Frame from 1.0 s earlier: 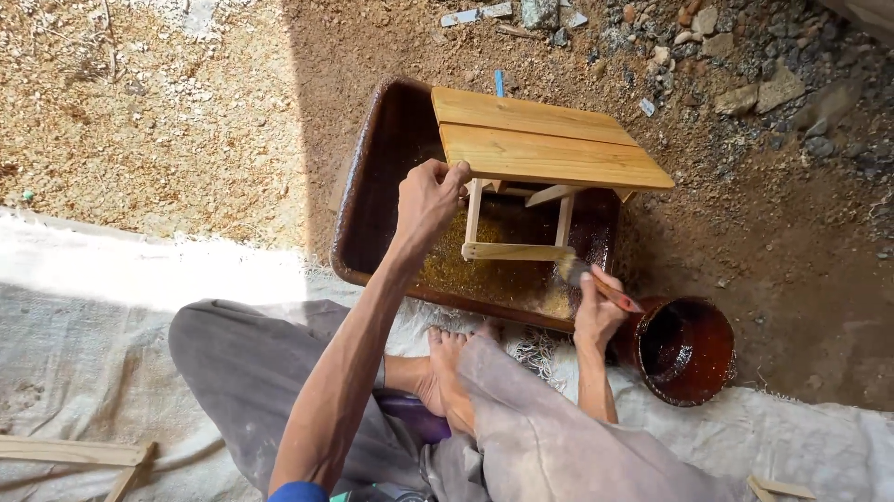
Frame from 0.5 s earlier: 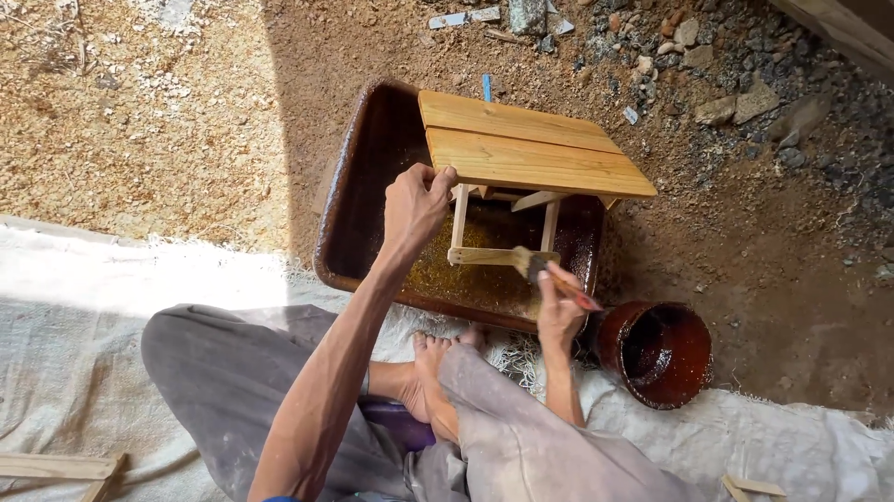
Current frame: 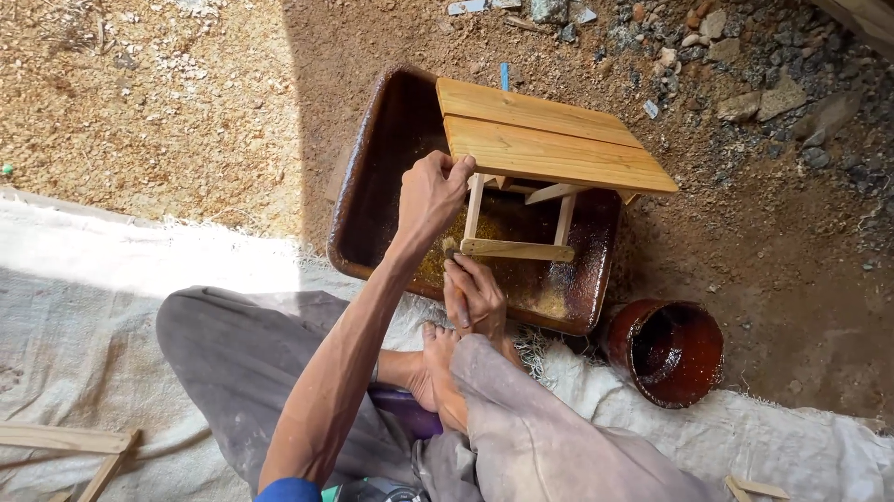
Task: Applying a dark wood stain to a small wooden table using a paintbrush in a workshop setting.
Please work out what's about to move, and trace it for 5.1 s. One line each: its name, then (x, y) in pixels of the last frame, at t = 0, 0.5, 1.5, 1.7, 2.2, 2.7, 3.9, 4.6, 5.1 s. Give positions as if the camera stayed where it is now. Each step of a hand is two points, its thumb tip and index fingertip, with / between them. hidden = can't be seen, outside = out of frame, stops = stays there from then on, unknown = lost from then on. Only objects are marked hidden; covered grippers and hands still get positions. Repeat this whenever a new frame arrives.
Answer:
red-handled paintbrush: (457, 282) (454, 280) (433, 275) (437, 266) (496, 278) (507, 284) (481, 234) (472, 243) (509, 241)
left hand: (471, 159)/(462, 177) (470, 158)/(461, 177) (471, 157)/(461, 177) (470, 155)/(461, 176) (469, 152)/(462, 175) (469, 157)/(459, 179) (463, 176)/(452, 197) (468, 178)/(452, 200) (468, 182)/(452, 205)
right hand: (456, 272)/(455, 257) (446, 287)/(444, 266) (445, 278)/(434, 268) (442, 267)/(432, 260) (486, 269)/(482, 261) (498, 281)/(490, 271) (478, 243)/(467, 241) (467, 253)/(455, 252) (501, 254)/(489, 246)

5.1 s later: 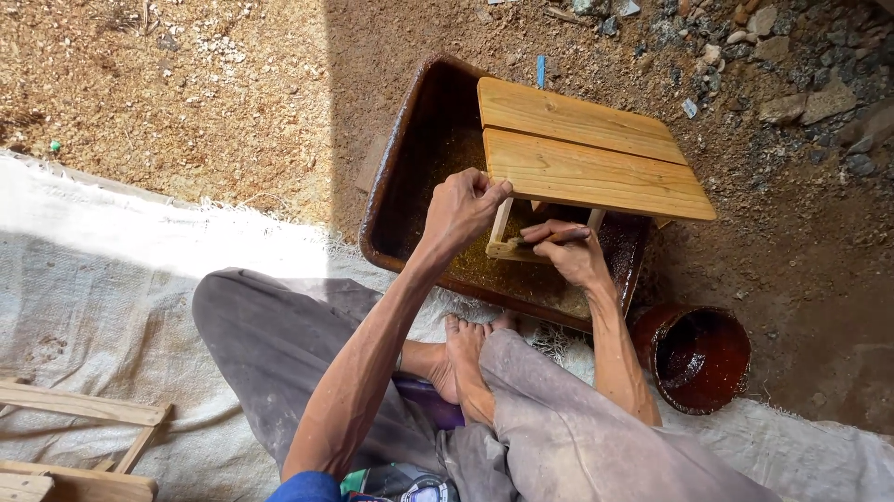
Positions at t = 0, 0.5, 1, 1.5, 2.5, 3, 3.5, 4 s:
small wooden folding table: (584, 167) (588, 169) (591, 174) (603, 177) (624, 172) (624, 173) (629, 178) (630, 179)
red-handled paintbrush: (545, 238) (539, 244) (545, 247) (535, 245) (649, 279) (659, 286) (528, 280) (637, 292)
left hand: (510, 178)/(491, 201) (510, 179)/(491, 203) (511, 185)/(489, 207) (515, 192)/(499, 211) (529, 166)/(513, 184) (527, 158)/(512, 171) (536, 162)/(518, 175) (537, 163)/(519, 176)
right hand: (535, 252)/(524, 242) (526, 257)/(515, 246) (534, 260)/(525, 250) (521, 254)/(511, 245) (637, 270)/(640, 265) (654, 271)/(657, 269) (510, 269)/(514, 261) (629, 281)/(633, 278)

